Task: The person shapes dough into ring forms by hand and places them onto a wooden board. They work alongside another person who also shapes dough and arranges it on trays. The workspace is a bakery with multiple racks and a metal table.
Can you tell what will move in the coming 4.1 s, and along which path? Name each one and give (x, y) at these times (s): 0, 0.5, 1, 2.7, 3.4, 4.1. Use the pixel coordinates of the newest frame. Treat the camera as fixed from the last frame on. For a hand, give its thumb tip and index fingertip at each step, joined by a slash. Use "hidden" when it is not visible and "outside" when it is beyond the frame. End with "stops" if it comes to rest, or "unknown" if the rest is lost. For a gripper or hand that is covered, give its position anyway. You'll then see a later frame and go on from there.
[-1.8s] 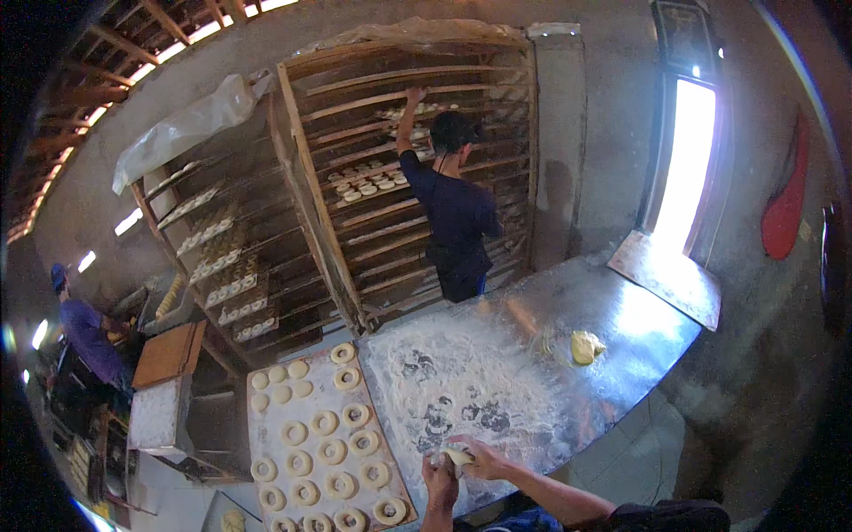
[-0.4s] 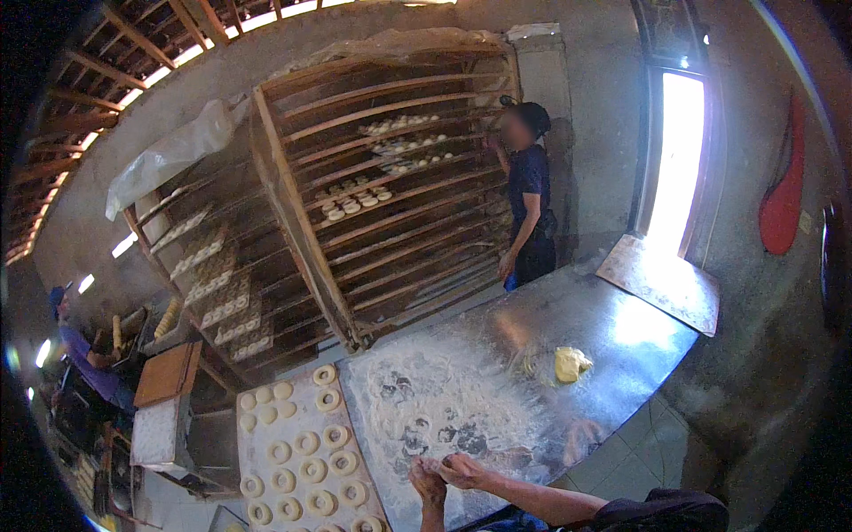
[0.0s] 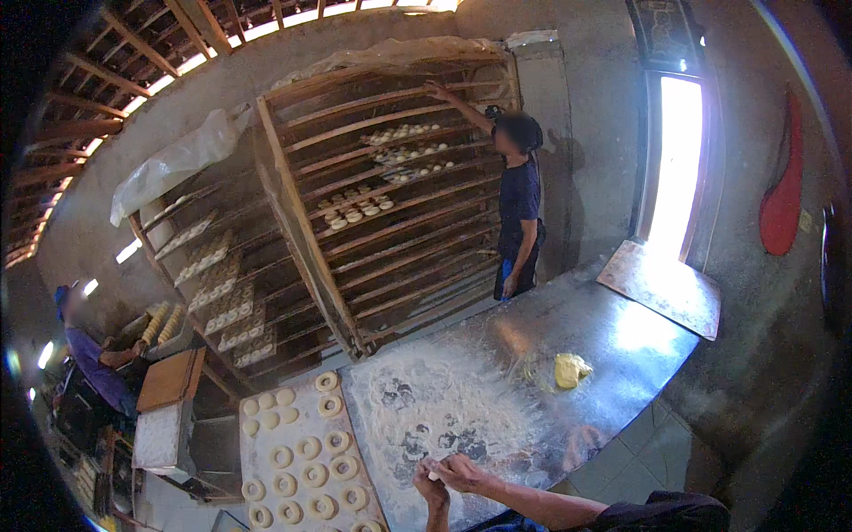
left hand: (416, 464)/(429, 468) (426, 467)/(430, 465) (374, 492)/(368, 485) (429, 460)/(425, 461) (438, 452)/(433, 454) (444, 502)/(435, 499)
right hand: (434, 468)/(444, 472) (429, 469)/(451, 478) (390, 341)/(390, 308) (497, 287)/(500, 276) (494, 293)/(496, 285) (525, 410)/(524, 409)

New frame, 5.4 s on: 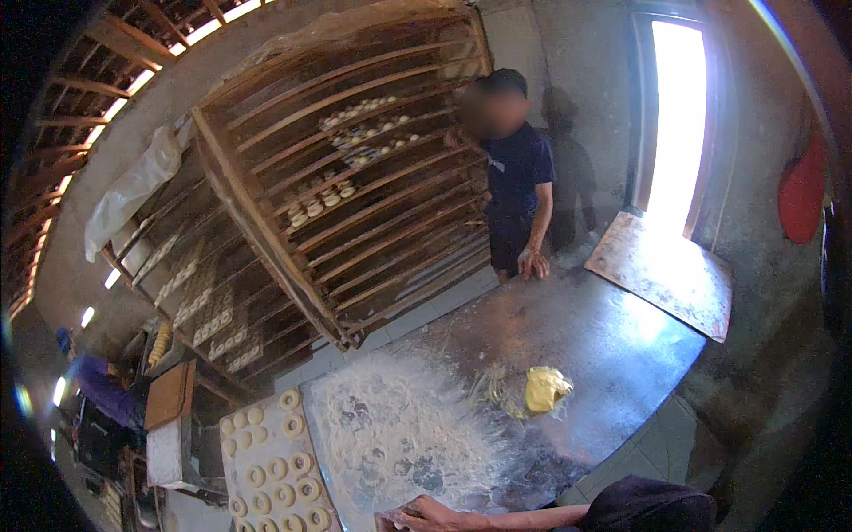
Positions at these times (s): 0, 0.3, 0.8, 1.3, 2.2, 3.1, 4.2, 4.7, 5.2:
pale dough ring: (398, 520) (412, 507) (348, 510) (231, 469) (233, 476) stops
pale dough piece: (260, 435) (260, 435) (260, 435) (260, 435) (281, 448) (375, 462) (350, 465) (294, 453) (281, 436)
pale dough piece: (244, 439) (244, 439) (244, 439) (244, 439) (253, 439) (353, 460) stops
left hand: (373, 511)/(388, 510) (389, 502)/(404, 505) (321, 509)/(337, 513) (217, 473)/(225, 475) (257, 441)/(248, 437) (375, 461)/(372, 456) (341, 461)/(352, 460) (281, 447)/(294, 453) (273, 434)/(267, 434)
right hand: (402, 518)/(400, 523) (408, 505)/(412, 509) (327, 499)/(342, 512) (231, 469)/(230, 450) (283, 452)/(286, 441) (385, 464)/(386, 450) (352, 455)/(369, 473) (293, 451)/(304, 458) (304, 443)/(305, 423)

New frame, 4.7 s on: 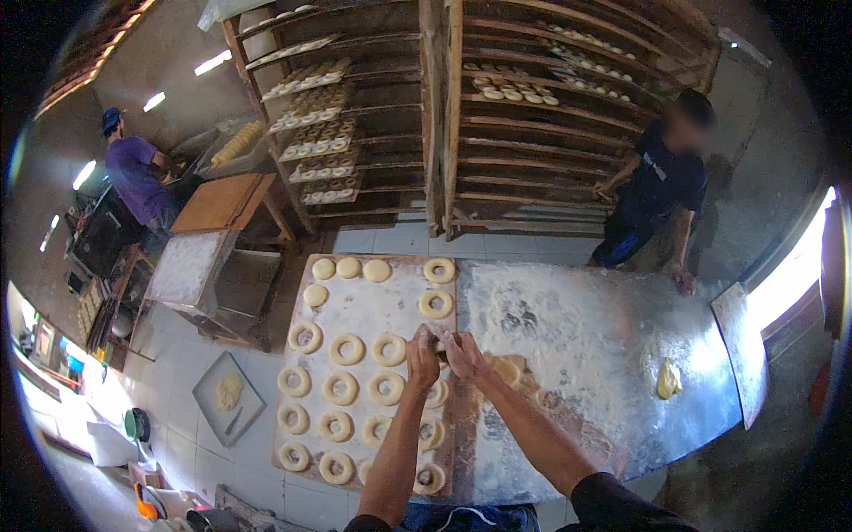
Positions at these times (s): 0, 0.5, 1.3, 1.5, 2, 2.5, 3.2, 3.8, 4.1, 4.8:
pale dough piece: (438, 340) (395, 307) (373, 307) stops
pale dough piece: (505, 371) (505, 371) (519, 397) (542, 406) (555, 426) (545, 423) (517, 427) (467, 412) (434, 383) (389, 306)
left hand: (419, 326)/(427, 339) (384, 301)/(374, 296) (520, 397)/(519, 392) (540, 411)/(539, 402) (553, 436)/(548, 412) (526, 406)/(533, 417) (505, 414)/(510, 424) (436, 393)/(452, 404) (400, 367)/(417, 376) (357, 308)/(347, 306)
right hand: (439, 338)/(442, 350) (438, 329)/(451, 307) (523, 407)/(537, 397) (542, 415)/(559, 393) (573, 402)/(553, 407) (560, 407)/(547, 425) (525, 415)/(519, 425) (476, 395)/(475, 411) (438, 365)/(431, 377) (370, 287)/(379, 262)

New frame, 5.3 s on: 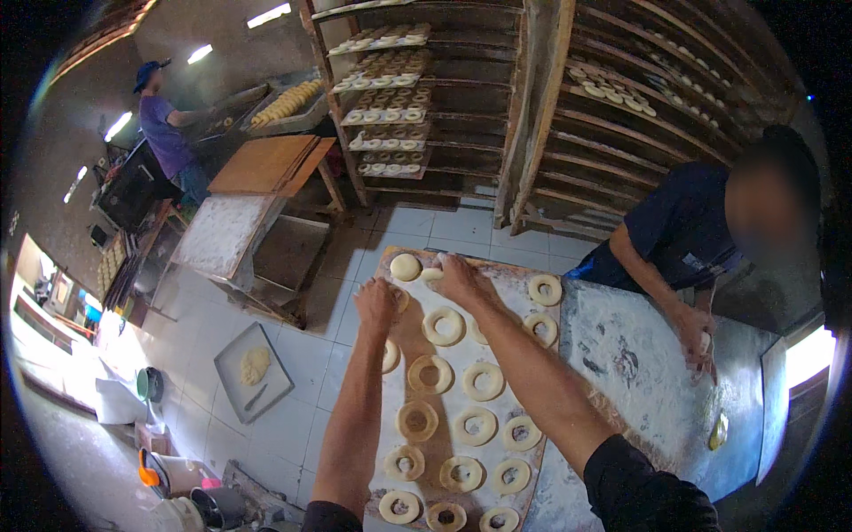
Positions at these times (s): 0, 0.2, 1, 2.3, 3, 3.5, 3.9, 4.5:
pale dough piece: (433, 277) (506, 316) (620, 448) (642, 490) (595, 483) (485, 406) (384, 331) (390, 301)
pale dough piece: (395, 299) (383, 299) hidden (590, 457) (590, 457) (590, 457) hidden hidden
left hand: (397, 294)/(384, 290) (403, 303)/(392, 292) (615, 449)/(609, 444) (623, 474)/(621, 483) (582, 460)/(582, 465) (460, 377)/(469, 392) (361, 306)/(373, 324) (381, 299)/(375, 292)
right hand: (432, 281)/(438, 263) (480, 332)/(487, 311) (609, 449)/(622, 437) (638, 468)/(634, 452) (587, 462)/(579, 462) (479, 396)/(486, 401) (385, 327)/(395, 326) (556, 424)/(566, 407)

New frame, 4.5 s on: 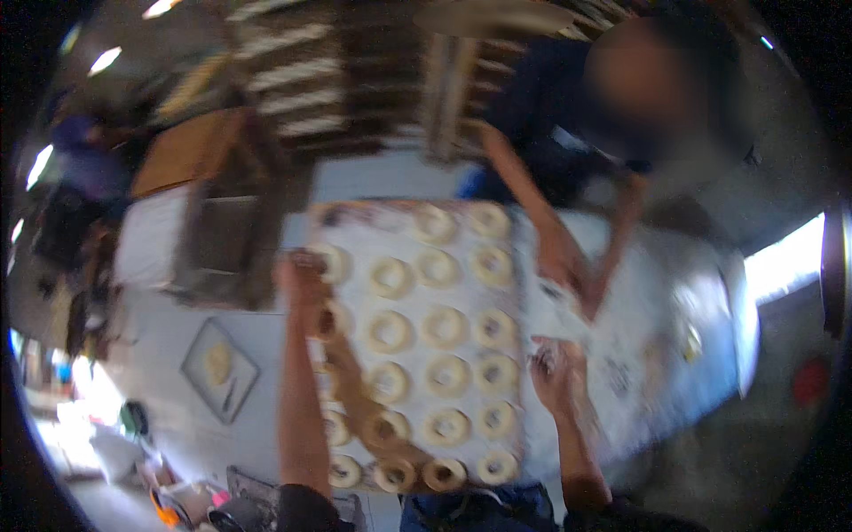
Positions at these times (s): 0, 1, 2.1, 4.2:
pale dough piece: hidden (582, 416) (587, 428) (472, 366)
left hand: (318, 263)/(311, 257) (578, 414)/(573, 399) (583, 415)/(580, 425) (447, 352)/(464, 363)
right hand: (527, 358)/(533, 340) (576, 426)/(588, 397) (602, 409)/(583, 423) (487, 351)/(478, 354)

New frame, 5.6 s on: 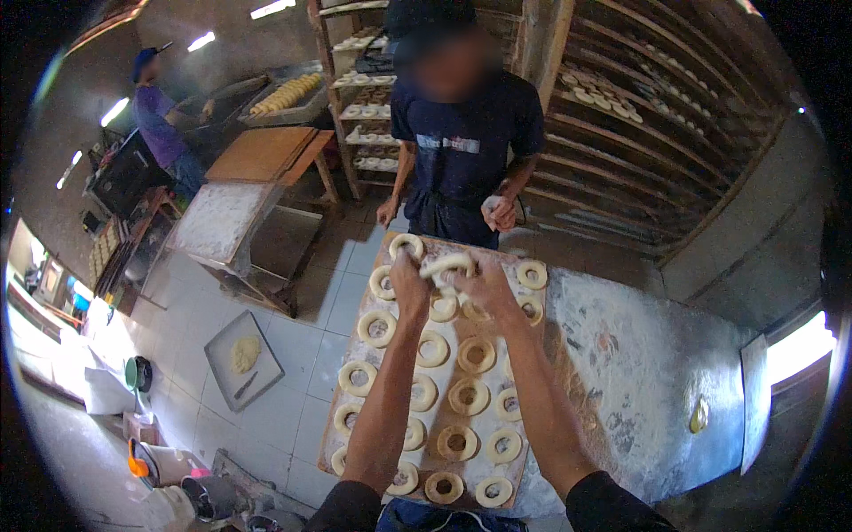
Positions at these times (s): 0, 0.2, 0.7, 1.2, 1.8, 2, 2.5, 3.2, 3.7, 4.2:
pale dough piece: (449, 266) (485, 271) stops
pale dough ring: (411, 434) (411, 434) (411, 434) (411, 434) (411, 434) (411, 434) (411, 434) (462, 435) (466, 444) (414, 420)
left hand: (407, 256)/(421, 262) (403, 267)/(397, 268) (352, 371)/(349, 364) (314, 467)/(309, 460) (385, 458)/(375, 448) (384, 449)/(375, 437) (407, 415)/(397, 402) (457, 431)/(463, 442) (448, 429)/(465, 436) (394, 406)/(390, 403)
right hand: (446, 279)/(458, 272) (467, 284)/(487, 268) (582, 454)/(594, 440) (604, 475)/(606, 469) (603, 517)/(603, 515) (601, 527)/(600, 526) (543, 506)/(549, 494) (471, 438)/(458, 437) (472, 451)/(478, 431) (426, 437)/(447, 415)

